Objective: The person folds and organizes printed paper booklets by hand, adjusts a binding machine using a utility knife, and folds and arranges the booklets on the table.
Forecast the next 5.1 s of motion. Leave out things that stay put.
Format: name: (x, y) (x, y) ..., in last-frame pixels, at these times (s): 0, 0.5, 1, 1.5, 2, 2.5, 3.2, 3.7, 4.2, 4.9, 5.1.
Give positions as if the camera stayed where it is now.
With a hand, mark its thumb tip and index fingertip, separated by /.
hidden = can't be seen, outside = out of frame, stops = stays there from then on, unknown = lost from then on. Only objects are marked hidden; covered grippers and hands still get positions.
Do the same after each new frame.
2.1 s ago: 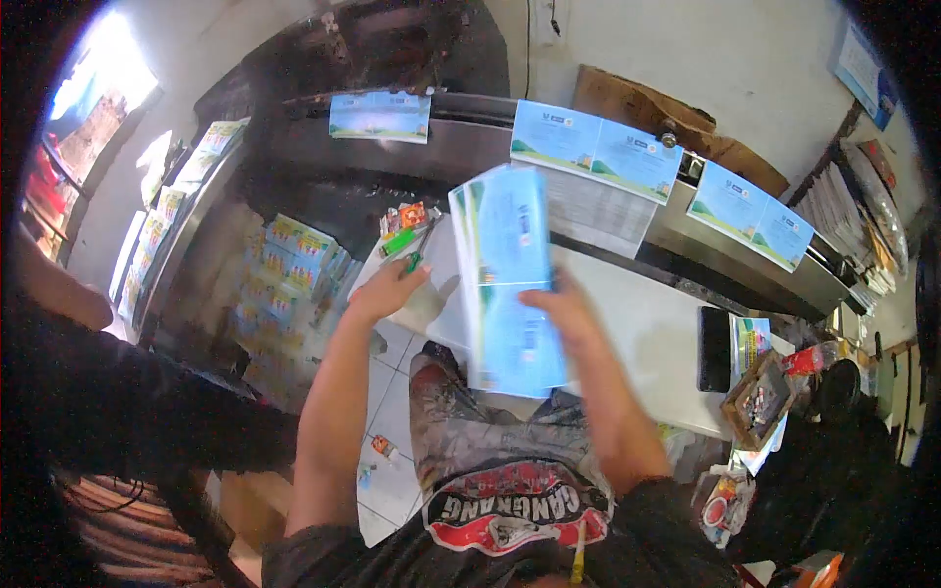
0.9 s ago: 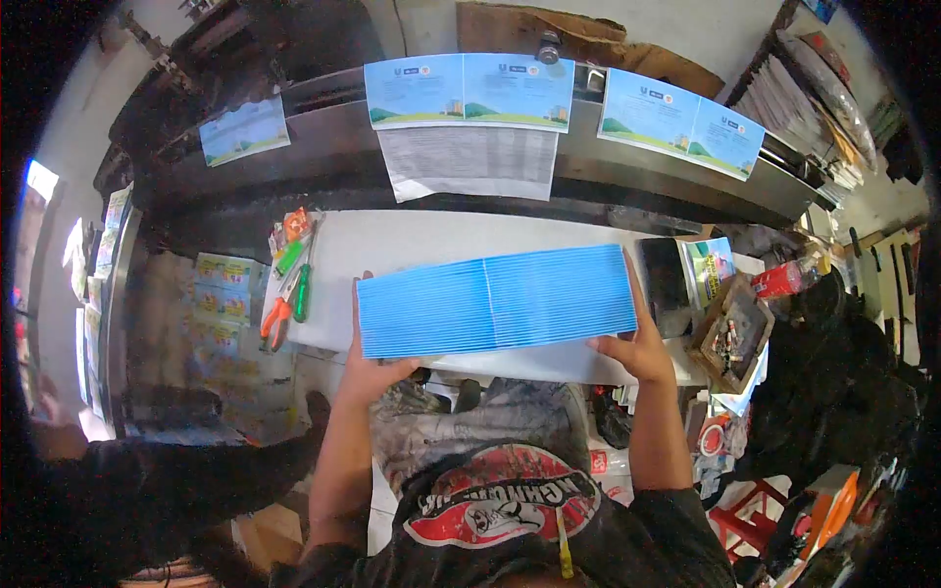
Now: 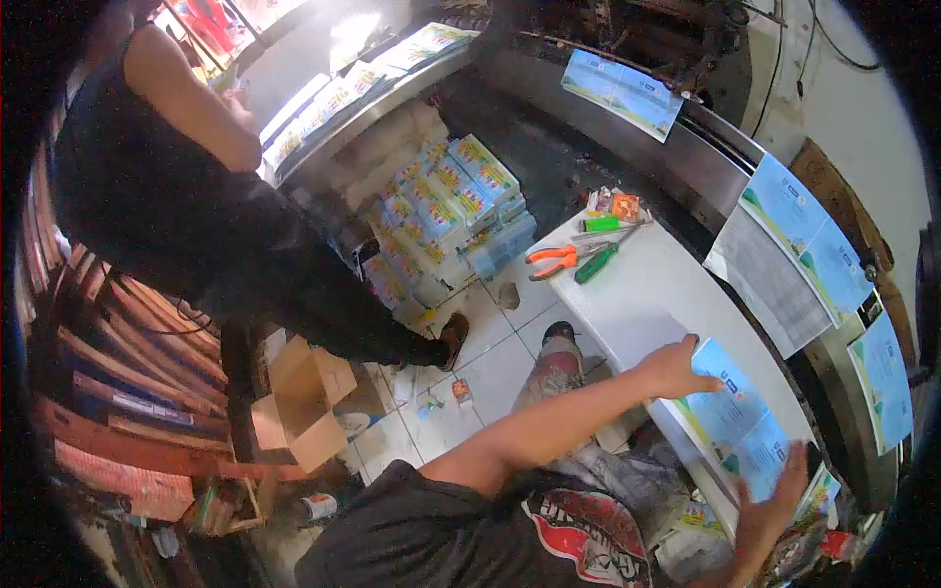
blue folded booklet: hidden (733, 416) (736, 415) (791, 409) (883, 369) (801, 233) stops
blue folded booklet: hidden hidden hidden hidden (734, 424) (734, 413) (890, 362) (807, 237) stops
blue folded booklet: hidden hidden hidden hidden hidden hidden (733, 420) (732, 413) (779, 404) (621, 93) (621, 93)
left hand: (718, 390)/(691, 342) (690, 316)/(682, 293) (690, 321)/(683, 302) stops
right hand: (743, 488)/(795, 444) (720, 496)/(741, 454) (722, 490)/(740, 452) (858, 440)/(862, 415) (874, 435)/(883, 406) (711, 491)/(731, 448) (889, 411)/(892, 384) (698, 490)/(740, 430) (843, 438)/(844, 413) (813, 441)/(830, 416) (705, 483)/(735, 433)

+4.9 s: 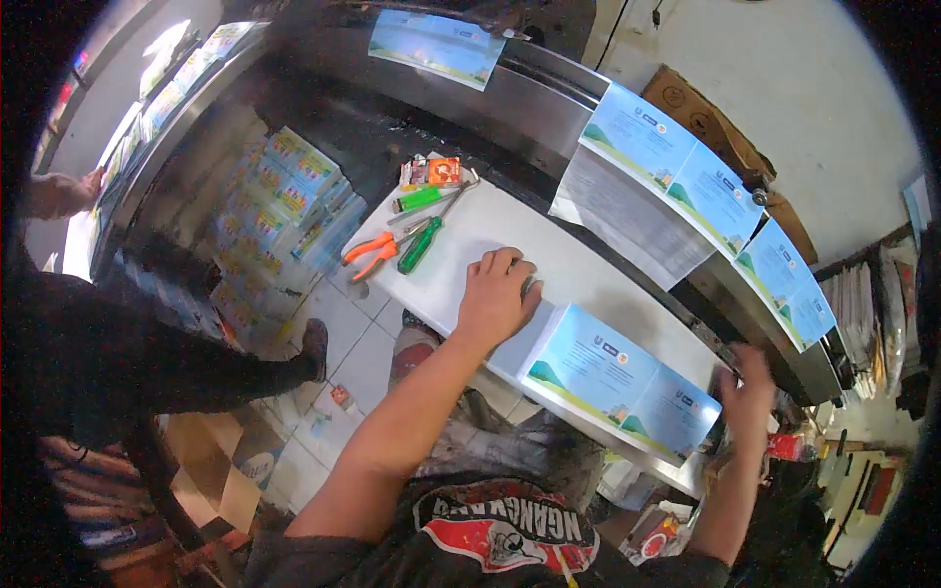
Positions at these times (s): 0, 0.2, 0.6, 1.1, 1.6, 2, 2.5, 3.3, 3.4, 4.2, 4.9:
blue folded booklet: (623, 382) (621, 380) (626, 383) (790, 274) (664, 161) stops
blue folded booklet: hidden hidden hidden (619, 379) (614, 378) (608, 380) (606, 388) (791, 290) (671, 165) stops
right hand: (724, 376)/(737, 348) (611, 451)/(628, 396) (715, 402)/(704, 379) (792, 329)/(792, 302) (616, 444)/(626, 395) (695, 406)/(688, 382) (694, 404)/(689, 379) (781, 351)/(784, 335) (775, 358)/(780, 342) (602, 440)/(619, 385) (606, 443)/(625, 387)

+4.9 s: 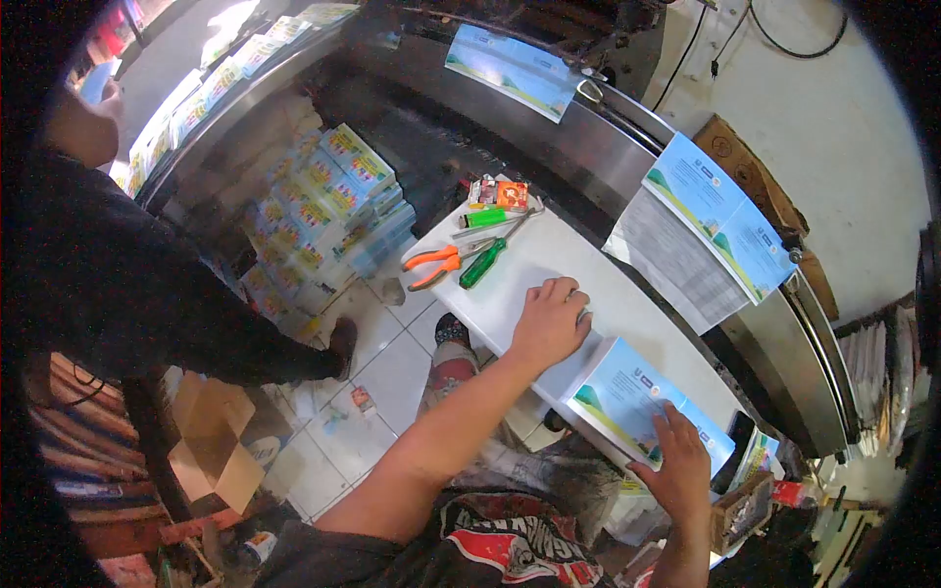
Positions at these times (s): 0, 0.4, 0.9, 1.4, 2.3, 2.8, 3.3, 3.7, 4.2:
blue folded booklet: (653, 409) (655, 410) (830, 328) (730, 220) stops
blue folded booklet: hidden hidden (654, 415) (654, 415) (657, 408) (869, 301) (732, 224) stops
blue folded booklet: hidden hidden hidden hidden hidden (654, 416) (654, 416) (646, 422) (814, 310)
left hand: (587, 319)/(585, 303) (589, 320)/(586, 304) (588, 318)/(588, 302) (585, 320)/(584, 303) (587, 320)/(584, 304) (589, 321)/(586, 305) (567, 315)/(572, 302) (591, 319)/(589, 305) (586, 319)/(584, 304)
right hand: (634, 470)/(660, 419) (637, 470)/(663, 418) (864, 382)/(871, 359) (745, 418)/(760, 397) (657, 474)/(670, 433) (867, 365)/(872, 342) (640, 473)/(677, 425) (692, 459)/(693, 442) (828, 365)/(831, 339)

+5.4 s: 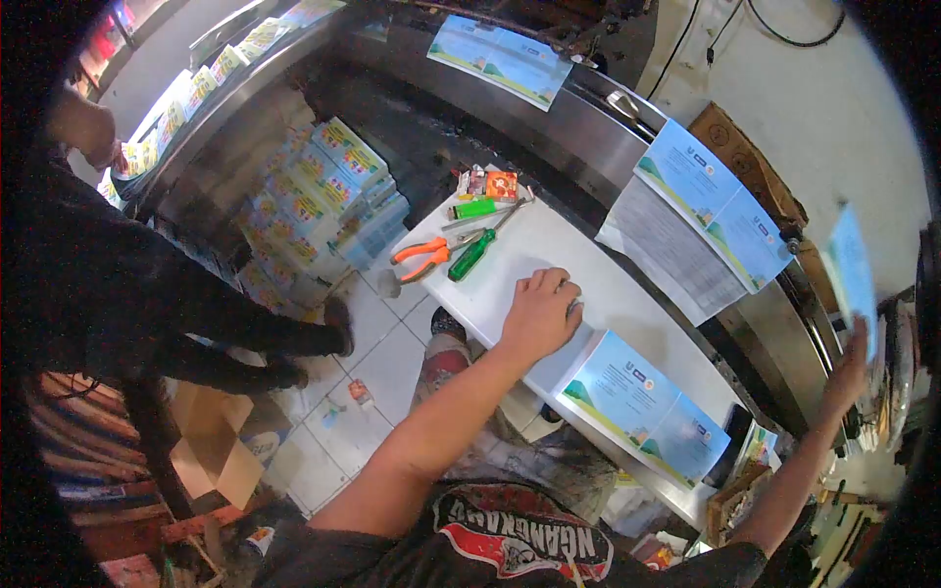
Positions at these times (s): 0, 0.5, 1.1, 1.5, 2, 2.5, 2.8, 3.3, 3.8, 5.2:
blue folded booklet: (851, 279) (721, 216) (721, 216) (721, 216) (721, 216) (721, 216) (721, 216) (721, 216) (721, 216) hidden
blue folded booklet: (647, 406) (647, 406) (823, 293) (804, 326) (715, 205) stops
blue folded booklet: hidden hidden (645, 406) (645, 406) (645, 406) (644, 403) (771, 341) (798, 322) stops
blue folded booklet: hidden hidden hidden hidden hidden hidden (646, 406) (646, 406) (650, 401) (796, 314)
right hand: (852, 351)/(860, 317) (654, 454)/(686, 406) (842, 364)/(851, 336) (805, 371)/(809, 347) (623, 474)/(647, 423) (642, 465)/(654, 425) (815, 384)/(818, 358) (788, 393)/(793, 372) (645, 461)/(652, 428) (672, 453)/(669, 431)

